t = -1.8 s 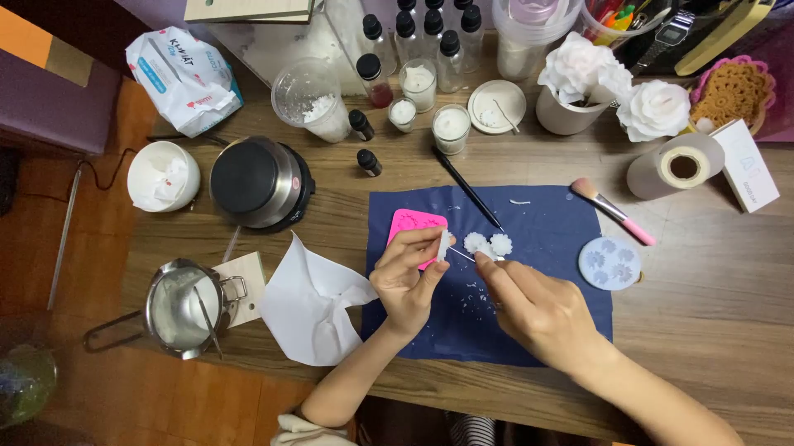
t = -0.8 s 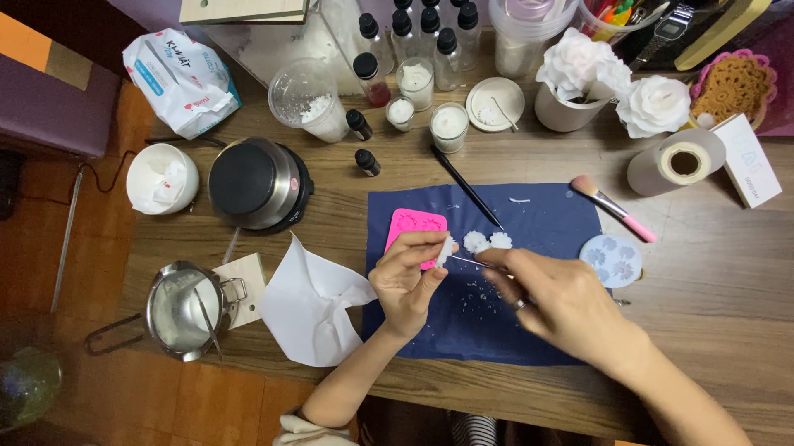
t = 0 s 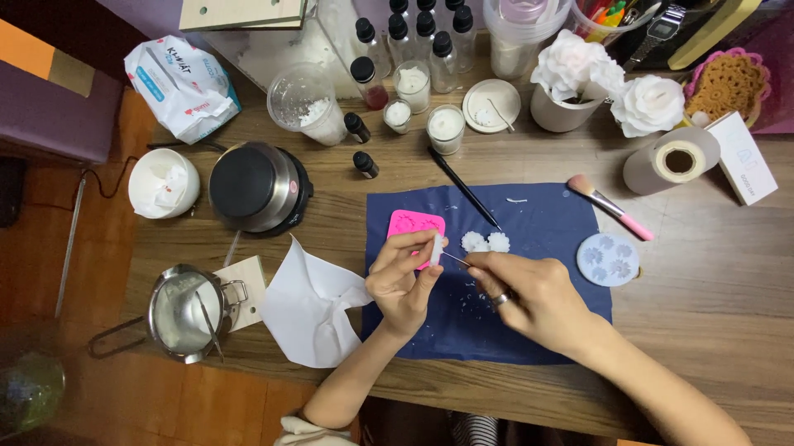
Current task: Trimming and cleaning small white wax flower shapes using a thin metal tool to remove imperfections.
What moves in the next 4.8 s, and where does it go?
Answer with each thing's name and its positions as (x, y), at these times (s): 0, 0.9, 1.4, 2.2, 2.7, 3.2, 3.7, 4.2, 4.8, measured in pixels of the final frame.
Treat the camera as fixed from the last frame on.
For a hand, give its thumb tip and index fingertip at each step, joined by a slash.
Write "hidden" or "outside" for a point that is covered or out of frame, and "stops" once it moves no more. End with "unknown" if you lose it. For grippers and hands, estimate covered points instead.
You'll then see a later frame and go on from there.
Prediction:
right hand: (476, 266)/(460, 269) (495, 265)/(481, 264) (500, 276)/(476, 275) (504, 273)/(478, 264) (477, 276)/(462, 278) (479, 275)/(454, 292) (487, 269)/(474, 278) (479, 270)/(473, 273) (505, 269)/(487, 267)

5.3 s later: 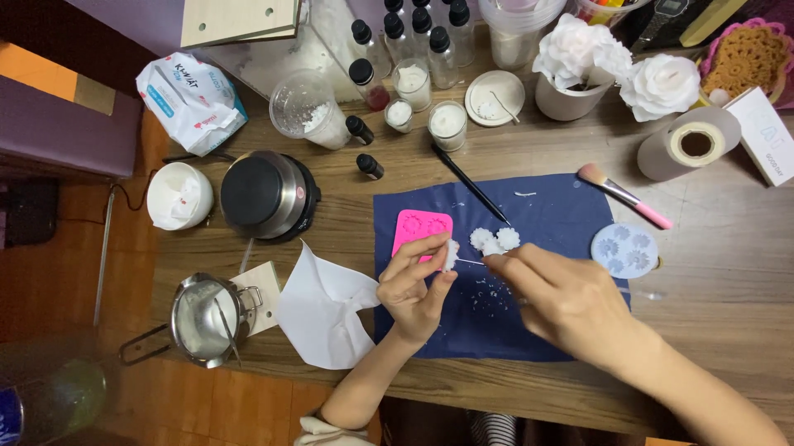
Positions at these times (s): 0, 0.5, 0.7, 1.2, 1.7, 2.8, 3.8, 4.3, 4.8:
small white wax flower: (450, 255) (446, 251) (442, 256) (448, 253) (423, 231) (422, 230) (434, 232) (444, 243) (438, 241)
thin metal carving tool: (480, 264) (476, 258) (472, 265) (477, 262) (495, 285) (597, 300) (569, 281) (501, 264) (489, 259)
left hand: (457, 268)/(449, 248) (452, 265)/(445, 242) (449, 270)/(444, 248) (454, 268)/(445, 245) (421, 245)/(416, 219) (416, 241)/(430, 227) (442, 247)/(423, 207) (457, 253)/(429, 229) (451, 248)/(429, 221)
right hand: (532, 279)/(492, 268) (489, 261)/(472, 255) (496, 281)/(485, 284) (508, 281)/(486, 276) (514, 297)/(499, 280) (471, 312)/(501, 309) (565, 293)/(511, 251) (549, 268)/(526, 267) (540, 279)/(503, 252)

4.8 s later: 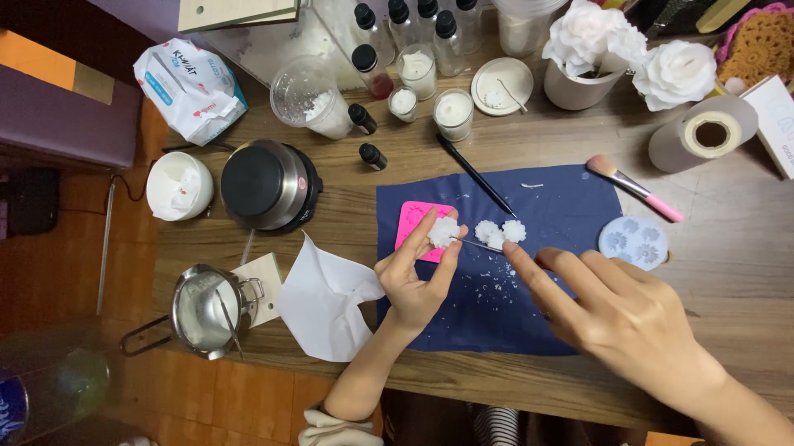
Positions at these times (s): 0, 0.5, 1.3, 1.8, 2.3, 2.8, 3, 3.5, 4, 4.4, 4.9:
thin metal carving tool: (496, 250) (494, 251) (488, 249) (478, 241) (485, 242) (488, 240) (488, 240) (481, 240) (488, 242) (481, 243) (478, 243)
left hand: (456, 240)/(434, 211) (460, 241)/(442, 214) (457, 235)/(443, 213) (440, 228)/(431, 201) (445, 225)/(442, 202) (446, 229)/(446, 206) (445, 230)/(442, 207) (430, 237)/(426, 205) (432, 238)/(432, 208) (427, 240)/(427, 208) (434, 238)/(429, 206)
right hand: (549, 272)/(511, 244) (547, 260)/(508, 245) (539, 270)/(504, 249) (530, 275)/(489, 248) (537, 274)/(493, 243) (535, 262)/(501, 231) (545, 260)/(501, 234) (520, 259)/(497, 246) (525, 257)/(507, 253) (526, 258)/(497, 256) (523, 265)/(485, 247)

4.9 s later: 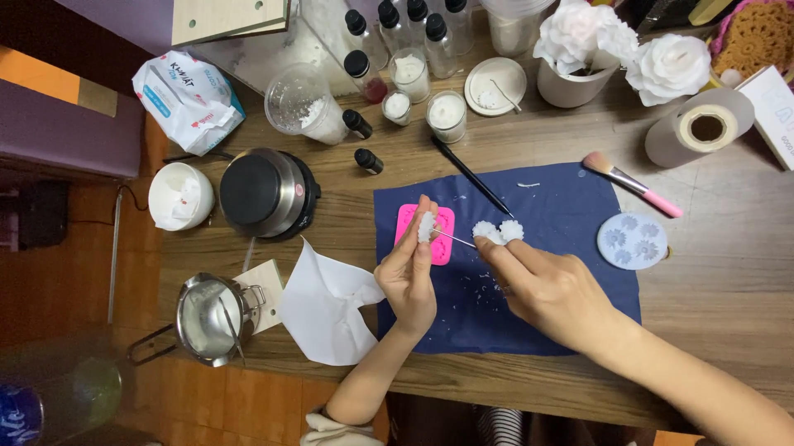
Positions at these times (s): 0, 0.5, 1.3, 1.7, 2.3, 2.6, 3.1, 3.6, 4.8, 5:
thin metal carving tool: (471, 245) (473, 243) (475, 243) (474, 242) (473, 247) (480, 242) (469, 245) (486, 250) (487, 248) (476, 240)
right hand: (517, 266)/(478, 249) (497, 256)/(476, 250) (496, 251)/(481, 252) (488, 249)/(469, 244) (517, 265)/(492, 263) (495, 242)/(482, 248) (505, 264)/(479, 253) (490, 257)/(474, 239) (490, 257)/(477, 241) (502, 247)/(492, 259)

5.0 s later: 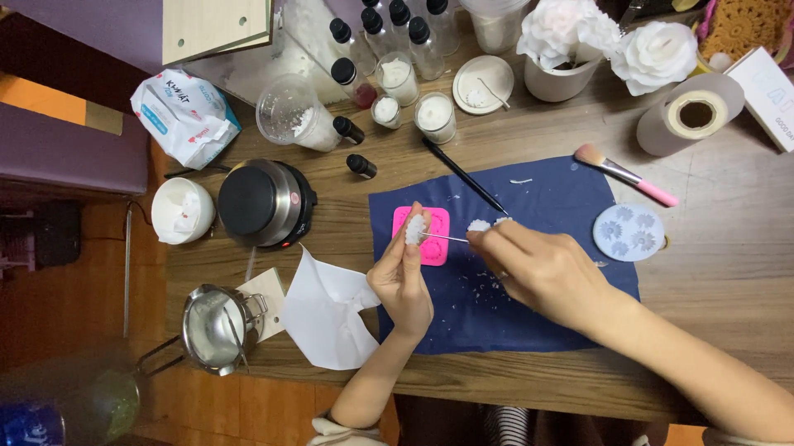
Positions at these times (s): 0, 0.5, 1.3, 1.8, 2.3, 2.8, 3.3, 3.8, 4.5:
right hand: (491, 246)/(482, 258) (473, 251)/(465, 254) (489, 253)/(473, 249) (501, 252)/(487, 260) (505, 255)/(495, 264) (477, 244)/(481, 272) (497, 247)/(472, 238) (477, 247)/(472, 256) (484, 246)/(476, 257)

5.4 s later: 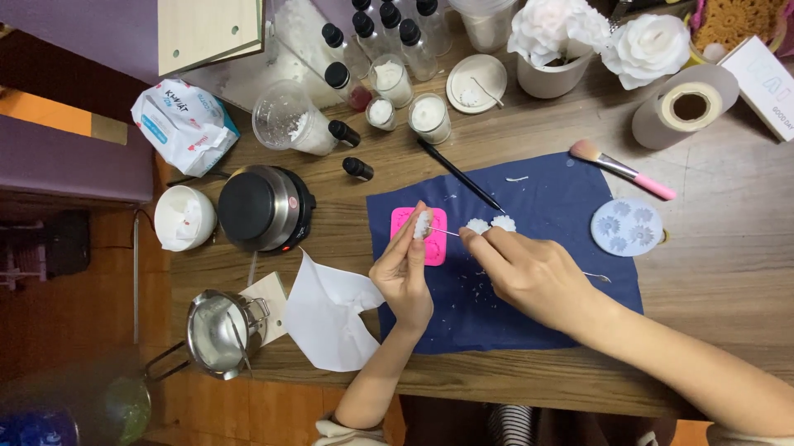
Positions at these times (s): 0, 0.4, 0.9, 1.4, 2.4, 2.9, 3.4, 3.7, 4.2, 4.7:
small white wax flower: (422, 224) (422, 224) (425, 224) (428, 226) (433, 239) (418, 278) hidden hidden hidden hidden
thin metal carving tool: (458, 235) (460, 241) (470, 237) (462, 240) (477, 256) (505, 252) (539, 267) (541, 273) (538, 273) (519, 254)
left hand: (420, 236)/(417, 213) (421, 236)/(418, 214) (423, 234)/(420, 212) (429, 238)/(423, 216) (419, 230)/(436, 222) (447, 264)/(446, 273) (320, 235)/(309, 262) (309, 229)/(305, 254) (312, 227)/(310, 261) (344, 246)/(346, 261)
right hand: (497, 244)/(471, 243) (473, 247)/(462, 251) (485, 246)/(471, 245) (482, 250)/(472, 256) (492, 256)/(497, 259) (504, 258)/(538, 256) (511, 277)/(563, 272) (512, 283)/(569, 278) (510, 283)/(566, 278) (541, 260)/(567, 268)

